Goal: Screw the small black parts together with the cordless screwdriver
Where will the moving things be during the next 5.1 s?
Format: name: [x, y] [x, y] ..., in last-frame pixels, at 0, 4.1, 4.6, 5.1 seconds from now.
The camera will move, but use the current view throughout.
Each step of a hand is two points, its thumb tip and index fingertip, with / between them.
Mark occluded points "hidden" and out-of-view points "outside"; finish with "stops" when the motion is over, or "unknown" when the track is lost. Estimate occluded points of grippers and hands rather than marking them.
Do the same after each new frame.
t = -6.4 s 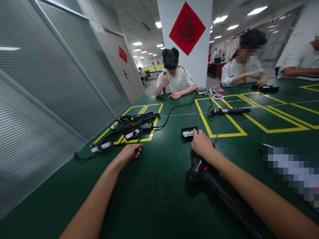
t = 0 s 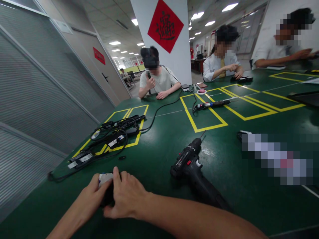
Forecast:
small black plastic housing: [108, 194] [92, 193] [144, 141] [178, 131]
small white component with blue part: [106, 179] [83, 197] [140, 142] [180, 133]
right hand: [99, 215]/[115, 168] [91, 195]/[93, 191] [134, 146]/[140, 142] [166, 191]/[167, 164]

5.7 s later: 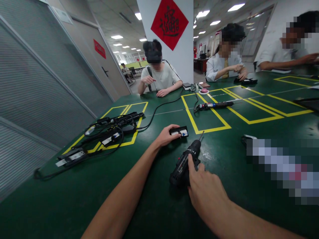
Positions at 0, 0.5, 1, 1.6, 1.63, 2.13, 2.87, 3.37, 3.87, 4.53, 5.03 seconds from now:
black and red cordless screwdriver: [185, 169] [201, 151] [220, 142] [220, 148] [220, 147] [217, 151] [216, 149] [210, 150] [215, 143] stops
right hand: [196, 183]/[189, 157] [203, 160]/[202, 132] [207, 149]/[205, 147] [208, 156]/[206, 149] [208, 157]/[206, 147] [208, 161]/[205, 151] [207, 159]/[211, 168] [202, 160]/[200, 157] [206, 153]/[214, 166] stops

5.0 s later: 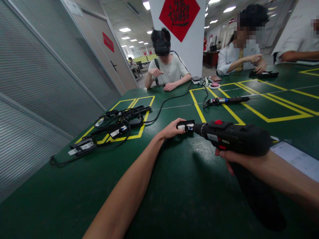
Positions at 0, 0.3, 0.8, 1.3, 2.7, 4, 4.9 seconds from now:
black and red cordless screwdriver: [233, 140] [233, 140] [229, 146] [232, 145] [231, 145] [231, 144] hidden
right hand: [219, 152]/[229, 167] [219, 154]/[227, 165] [217, 156]/[224, 166] [219, 155]/[222, 164] [219, 154]/[221, 163] [218, 153]/[226, 169] unknown

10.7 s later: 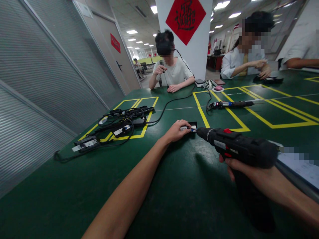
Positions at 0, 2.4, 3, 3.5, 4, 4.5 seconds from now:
left hand: [190, 130]/[192, 128] [190, 131]/[189, 122] stops

